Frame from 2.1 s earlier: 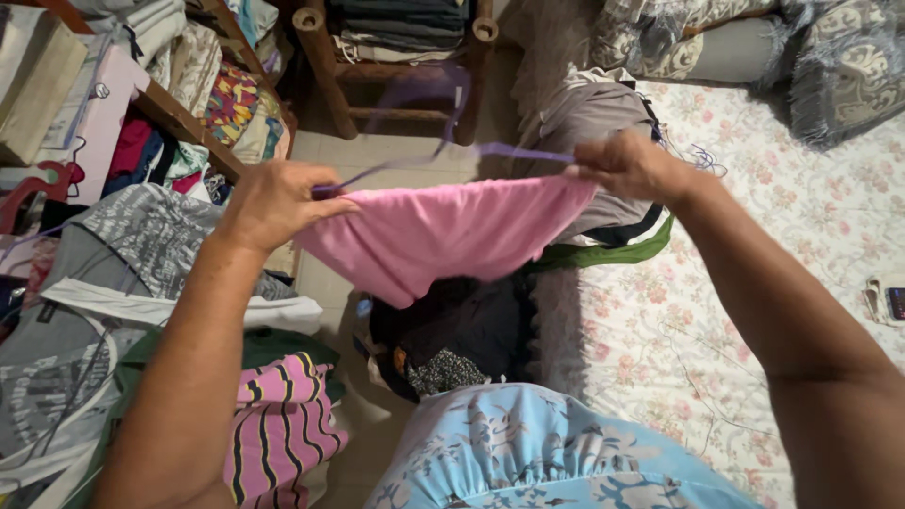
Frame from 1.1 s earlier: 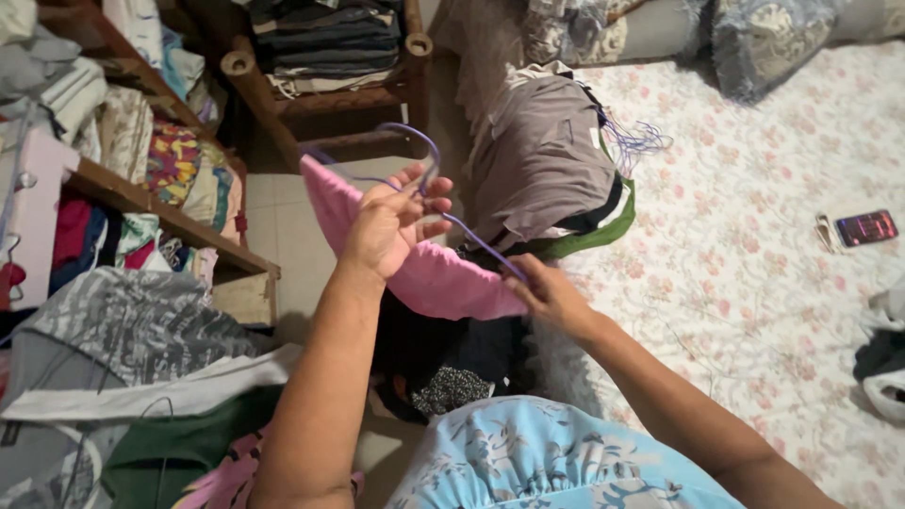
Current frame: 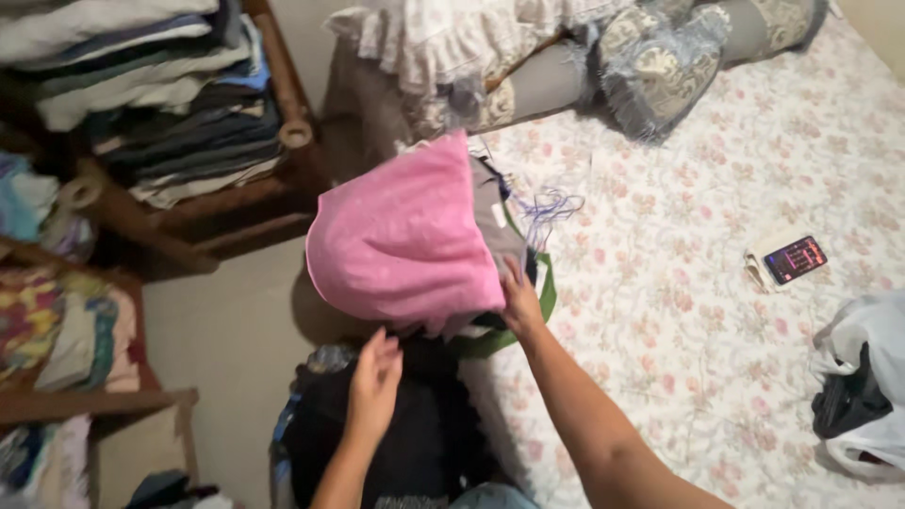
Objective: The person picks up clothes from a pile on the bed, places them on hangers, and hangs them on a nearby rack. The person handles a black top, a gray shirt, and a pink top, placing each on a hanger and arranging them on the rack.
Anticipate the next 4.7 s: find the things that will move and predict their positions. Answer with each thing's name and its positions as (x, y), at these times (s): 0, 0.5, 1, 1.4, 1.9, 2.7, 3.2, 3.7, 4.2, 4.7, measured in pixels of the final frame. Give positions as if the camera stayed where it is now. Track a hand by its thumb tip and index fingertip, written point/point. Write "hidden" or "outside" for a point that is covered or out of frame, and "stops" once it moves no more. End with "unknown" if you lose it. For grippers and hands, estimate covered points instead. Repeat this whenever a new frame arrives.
pink top on purple hanger: (410, 238) (443, 225) (449, 216) (445, 223) (436, 227) outside outside outside outside outside
gray shirt on hanger: (495, 219) (495, 219) (495, 219) (492, 216) (460, 220) outside outside outside outside outside
black top on hanger: (526, 262) (526, 262) (526, 262) (515, 277) (491, 280) outside outside outside outside outside
green shirt on white hanger: (542, 294) (542, 294) (542, 294) (502, 322) (510, 286) outside outside hidden outside outside
cream garment on hanger: (426, 138) (426, 138) (426, 138) (425, 135) (434, 105) (140, 328) outside outside outside outside
left hand: (396, 360)/(382, 333) (434, 334)/(423, 308) (459, 324)/(453, 300) (449, 354)/(444, 330) (439, 308)/(439, 289) outside/(210, 491) outside outside outside outside
right hand: (502, 274)/(501, 258) (506, 265)/(504, 257) (523, 232)/(551, 231) (515, 224)/(541, 224) (463, 211)/(470, 211) outside outside outside outside outside

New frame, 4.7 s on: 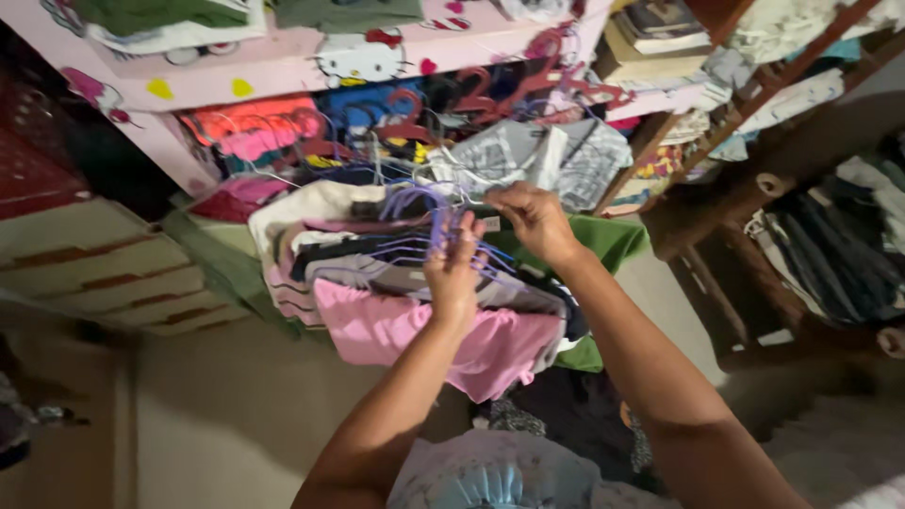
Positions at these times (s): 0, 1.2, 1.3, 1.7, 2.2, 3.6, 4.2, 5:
pink top on purple hanger: (445, 342) (365, 320) (364, 315) (364, 319) (364, 318) (372, 319) (374, 325) (407, 308)
gray shirt on hanger: (410, 280) (350, 257) (349, 252) (336, 254) (336, 256) (336, 257) (343, 266) (379, 241)
black top on hanger: (346, 254) (320, 221) (319, 218) (448, 273) (459, 288) (465, 290) (312, 238) (333, 215)
green shirt on white hanger: (594, 247) (489, 245) (486, 245) (492, 232) (496, 227) (474, 209) (457, 169) (457, 169)
cream garment on hanger: (318, 238) hidden hidden (321, 213) (322, 212) (334, 216) (304, 226) (325, 211)
white black-trimmed tank top on hanger: (563, 318) (496, 308) (497, 306) (497, 301) (497, 304) (490, 298) hidden hidden
left hand: (467, 235)/(460, 218) (412, 221)/(418, 215) (410, 222)/(416, 217) (393, 223)/(397, 216) (396, 224)/(399, 218) (393, 228)/(397, 221) (401, 222)/(400, 216) (446, 195)/(455, 195)
right hand: (498, 207)/(486, 199) (445, 233)/(424, 213) (451, 217)/(438, 202) (460, 164)/(448, 157) (457, 163)/(448, 158) (417, 154)/(429, 168) (425, 236)/(429, 237) (460, 190)/(457, 181)

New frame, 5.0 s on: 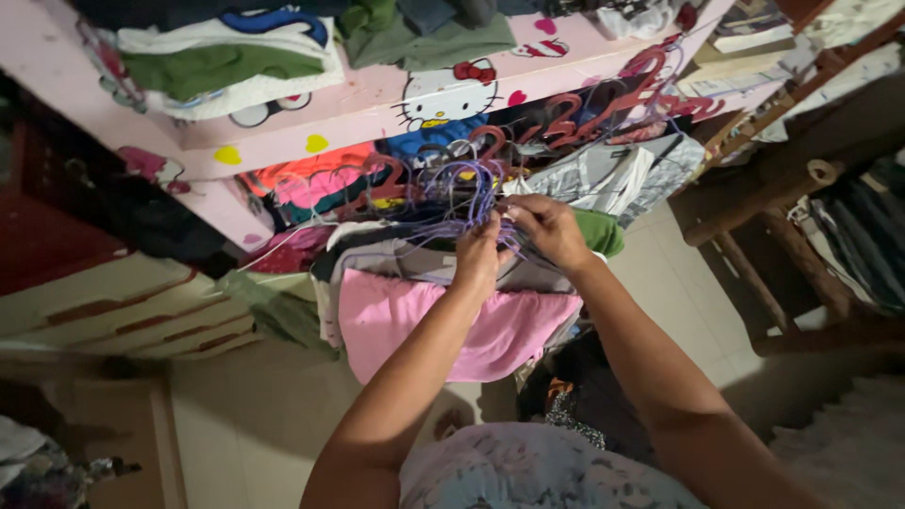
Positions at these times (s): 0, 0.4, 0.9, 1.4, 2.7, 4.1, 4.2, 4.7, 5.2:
pink top on purple hanger: (452, 328) (470, 329) (468, 333) (468, 334) (464, 339) (503, 363) (501, 361) (496, 352) (490, 333)
gray shirt on hanger: (424, 264) (444, 266) (442, 274) (441, 277) (443, 288) (462, 314) (460, 312) (538, 314) (461, 280)
black top on hanger: (375, 240) (389, 246) (397, 245) (397, 252) (398, 266) (409, 303) (406, 300) (413, 278) (418, 256)
cream garment on hanger: (361, 233) (379, 232) (387, 229) (395, 231) (397, 243) (417, 262) stops
white black-trimmed tank top on hanger: hidden hidden hidden hidden hidden (574, 281) (572, 280) (543, 265) (563, 249)
left hand: (495, 214)/(502, 213) (511, 217)/(519, 213) (505, 233)/(514, 225) (495, 236)/(504, 229) (498, 256)/(507, 249) (520, 270)/(515, 247) (520, 273)/(514, 251) (511, 272)/(506, 253) (523, 258)/(522, 239)
right hand: (515, 212)/(510, 202) (545, 197)/(534, 178) (533, 195)/(526, 206) (529, 197)/(519, 196) (533, 224)/(514, 195) (566, 291)/(566, 282) (563, 286)/(565, 282) (616, 242)/(611, 225) (646, 205)/(638, 194)

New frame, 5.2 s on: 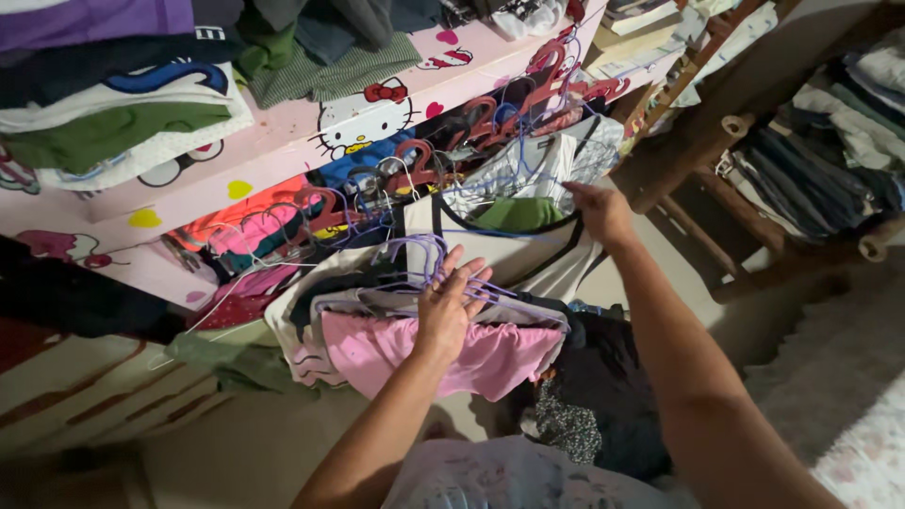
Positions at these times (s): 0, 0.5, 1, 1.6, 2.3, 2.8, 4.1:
pink top on purple hanger: (441, 353) (453, 343) (461, 339) (474, 340) (464, 338) (466, 330) (501, 304)
gray shirt on hanger: (403, 304) (412, 296) (419, 294) (438, 289) (413, 297) (423, 287) (468, 250)
black top on hanger: (353, 287) (370, 278) (381, 275) (553, 261) (518, 237) (529, 240) (582, 174)
white black-trimmed tank top on hanger: (502, 254) (504, 245) (522, 233) (522, 233) hidden hidden hidden
left hand: (462, 271)/(460, 251) (468, 265)/(463, 247) (465, 252)/(472, 239) (481, 256)/(477, 243) (457, 258)/(453, 245) (484, 265)/(464, 241) (525, 218)/(506, 201)
right hand: (577, 197)/(568, 188) (546, 195)/(536, 188) (523, 282)/(518, 280) (565, 219)/(559, 209) (554, 167)/(543, 157) (543, 175)/(535, 166) (583, 215)/(582, 213)

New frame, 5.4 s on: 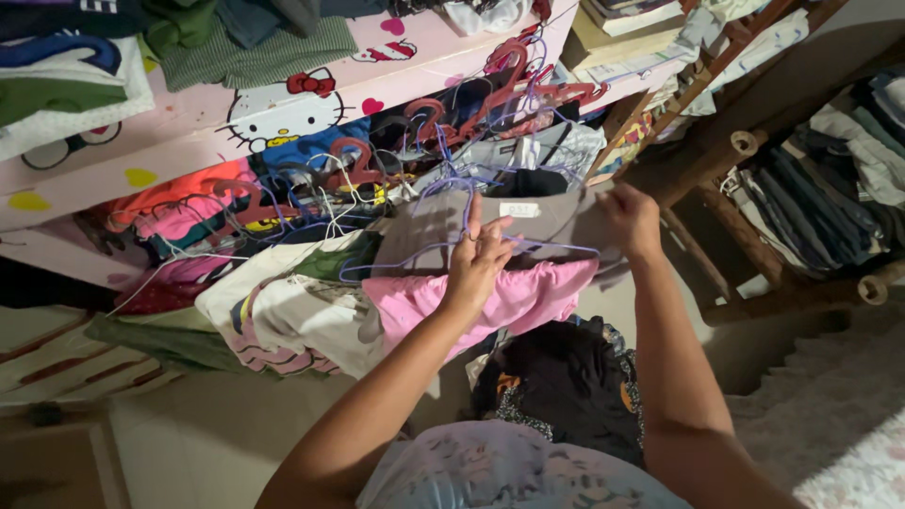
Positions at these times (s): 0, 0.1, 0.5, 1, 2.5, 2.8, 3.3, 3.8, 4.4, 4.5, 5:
pink top on purple hanger: (481, 304) (484, 302) (501, 303) (506, 302) (501, 317) (505, 321) (546, 299) (620, 291) (597, 322) (593, 322) (515, 294)
gray shirt on hanger: (516, 230) (524, 229) (539, 209) (540, 217) (554, 239) (550, 219) (550, 219) (530, 241) (555, 240) (548, 237) (535, 209)
left hand: (493, 231)/(475, 198) (496, 230)/(478, 199) (512, 222)/(498, 194) (505, 230)/(481, 198) (507, 237)/(486, 208) (510, 236)/(489, 211) (530, 238)/(534, 239) (473, 227)/(461, 226) (476, 254)/(471, 253) (467, 258)/(461, 257) (440, 248)/(463, 258)
right hand: (602, 196)/(607, 197) (614, 195)/(617, 198) (628, 163)/(631, 166) (628, 173)/(628, 178) (622, 179)/(627, 166) (565, 264)/(553, 249) (651, 249)/(660, 241) (731, 237)/(744, 227) (696, 250)/(705, 246) (685, 243)/(691, 245) (612, 188)/(612, 209)

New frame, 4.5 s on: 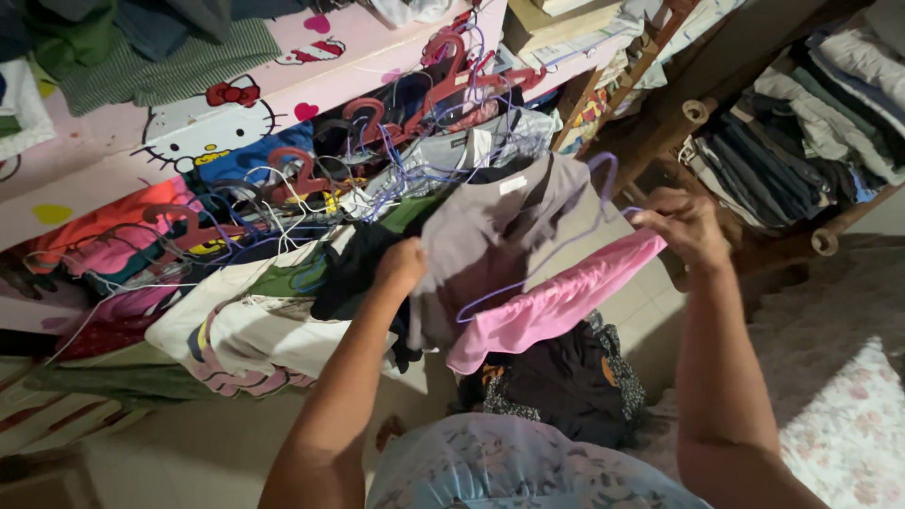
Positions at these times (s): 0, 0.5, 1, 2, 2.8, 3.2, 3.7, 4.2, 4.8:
pink top on purple hanger: (554, 305) (477, 286) (447, 279) (439, 292) (435, 278) (430, 277) (427, 275) (421, 281) (422, 267)
gray shirt on hanger: (502, 226) (479, 200) stops
left hand: (427, 255)/(421, 255) (396, 249)/(423, 256) (367, 232)/(376, 239) (349, 252)/(351, 272) (349, 172)/(343, 166) (382, 86)/(376, 81) (380, 75)/(388, 51) (375, 85)/(383, 45) (369, 211)/(357, 200)
right hand: (633, 217)/(640, 218) (559, 170)/(562, 191) (526, 169)/(527, 194) (494, 186)/(502, 207) (478, 149)/(488, 160) (481, 146)/(489, 153) (484, 145)/(492, 159) (428, 135)/(436, 138) (463, 152)/(462, 138)

